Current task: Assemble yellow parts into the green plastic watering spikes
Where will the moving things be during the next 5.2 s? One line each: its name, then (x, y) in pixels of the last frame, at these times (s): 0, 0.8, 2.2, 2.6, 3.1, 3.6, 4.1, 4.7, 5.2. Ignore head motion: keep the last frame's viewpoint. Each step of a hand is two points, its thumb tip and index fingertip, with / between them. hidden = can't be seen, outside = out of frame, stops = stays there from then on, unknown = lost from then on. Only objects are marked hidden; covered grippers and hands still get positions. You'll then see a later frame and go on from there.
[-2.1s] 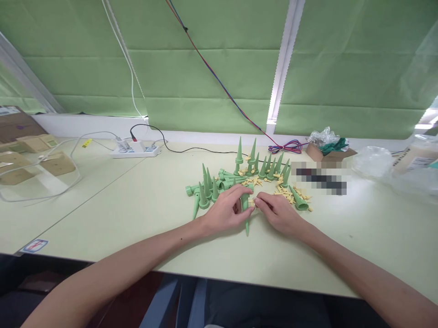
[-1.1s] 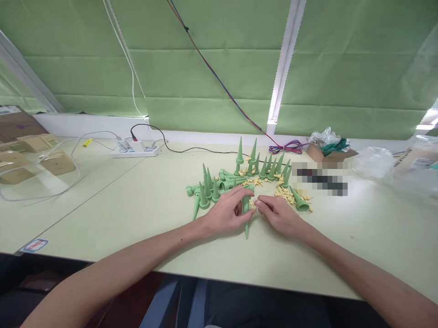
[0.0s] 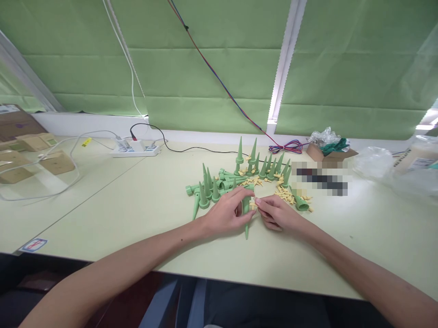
green plastic watering spike: (246, 215) (260, 210) (258, 199) (263, 200) (266, 194) (268, 156) stops
small yellow valve part: (253, 204) (262, 199) hidden hidden hidden hidden hidden hidden hidden
left hand: (253, 211)/(256, 200) (260, 223)/(261, 199) (259, 212)/(251, 207) (259, 216)/(255, 205) (255, 218)/(248, 224) (255, 217)/(246, 226) stops
right hand: (254, 198)/(269, 214) (260, 189)/(277, 207) (260, 195)/(263, 198) (267, 190)/(272, 199) (269, 187)/(276, 198) (269, 144)/(276, 153) (266, 141)/(269, 146) stops

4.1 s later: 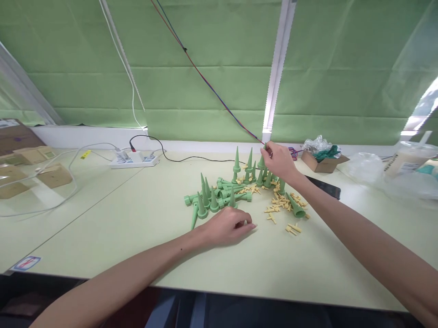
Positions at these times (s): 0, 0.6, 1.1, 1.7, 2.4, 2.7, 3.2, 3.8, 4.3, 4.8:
green plastic watering spike: (232, 200) (232, 200) (232, 200) (232, 200) (232, 200) (231, 200) (252, 206) (251, 213) (248, 211) (244, 210)
left hand: (253, 225)/(245, 234) (254, 226)/(245, 236) (254, 226)/(245, 235) (253, 227)/(243, 235) (253, 226)/(241, 235) (251, 227)/(238, 234) (252, 226)/(243, 235) (247, 208)/(250, 210) (250, 215)/(251, 214) (251, 215)/(245, 218)
right hand: (262, 150)/(265, 155) (263, 151)/(267, 156) (264, 151)/(265, 156) (263, 157)/(265, 163) (236, 181)/(239, 185) (230, 194)/(238, 200) (251, 194)/(259, 204) (255, 199)/(253, 204) (251, 200)/(252, 207) (247, 205)/(250, 212)

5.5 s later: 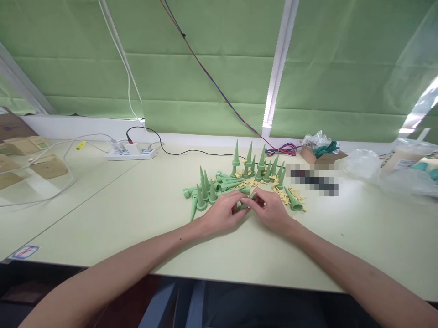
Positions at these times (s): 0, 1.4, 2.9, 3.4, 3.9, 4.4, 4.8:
green plastic watering spike: (245, 202) (238, 214) stops
small yellow valve part: hidden hidden hidden (256, 185) (258, 187) (248, 189) (248, 190)
left hand: (246, 207)/(244, 212) (243, 202)/(245, 207) (244, 200)/(247, 204) (244, 201)/(247, 205) (244, 200)/(246, 204) (246, 195)/(246, 202) (244, 195)/(243, 202)
right hand: (245, 199)/(259, 206) (259, 189)/(257, 191) (258, 190)/(251, 191) (258, 191)/(255, 193) (260, 187)/(258, 189) (251, 191)/(248, 195) (252, 190)/(251, 198)

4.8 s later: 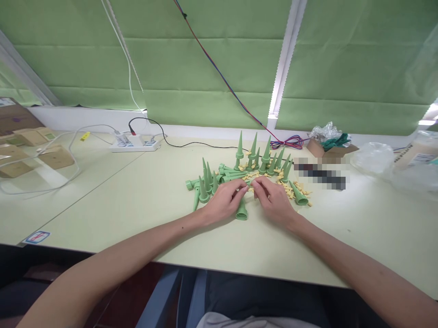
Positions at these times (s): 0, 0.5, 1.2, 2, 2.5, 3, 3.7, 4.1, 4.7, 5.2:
green plastic watering spike: (242, 207) (242, 206) (244, 214) (244, 195) (244, 196) (244, 195) (244, 190) (244, 186) (243, 188) (245, 192)
left hand: (247, 188)/(246, 195) (245, 184)/(242, 194) (253, 204)/(245, 212) (246, 187)/(248, 188) (247, 187)/(248, 189) (246, 187)/(249, 186) (246, 190)/(250, 176) (247, 190)/(247, 174) (247, 193)/(247, 190) (240, 199)/(251, 190)

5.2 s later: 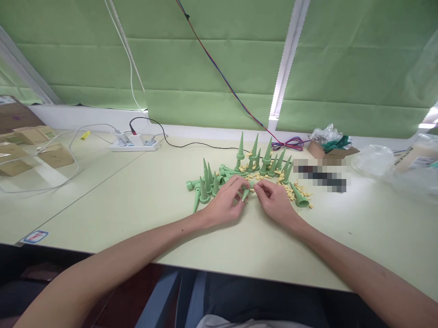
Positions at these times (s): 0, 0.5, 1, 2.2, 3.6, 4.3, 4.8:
green plastic watering spike: (246, 193) (249, 190) (251, 196) (251, 190) (250, 188) stops
left hand: (241, 200)/(252, 191) (248, 184)/(241, 198) (252, 189)/(246, 198) (247, 195)/(251, 191) (252, 192)/(247, 200) (250, 195)/(251, 195) (248, 190)/(249, 183)

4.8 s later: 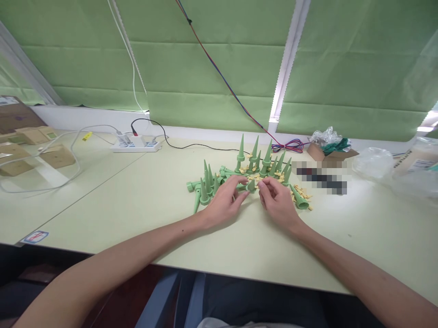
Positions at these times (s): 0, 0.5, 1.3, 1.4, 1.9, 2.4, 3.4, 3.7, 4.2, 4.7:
green plastic watering spike: (251, 186) (251, 188) (251, 195) (251, 197) (252, 195) (252, 195) (250, 188) (255, 185) (252, 193) (252, 192)
left hand: (248, 192)/(249, 185) (248, 183)/(247, 205) (251, 189)/(243, 202) (252, 190)/(242, 201) (254, 197)/(244, 195) (254, 200)/(249, 193) (250, 196)/(249, 184) (246, 184)/(245, 199) (249, 188)/(242, 208) (254, 199)/(250, 203)
right hand: (259, 183)/(259, 192) (258, 185)/(259, 191) (257, 185)/(258, 195) (257, 185)/(260, 196) (259, 184)/(266, 199) (259, 185)/(268, 201) (260, 184)/(264, 200) (264, 181)/(265, 195) (258, 186)/(264, 199) (258, 186)/(266, 201)

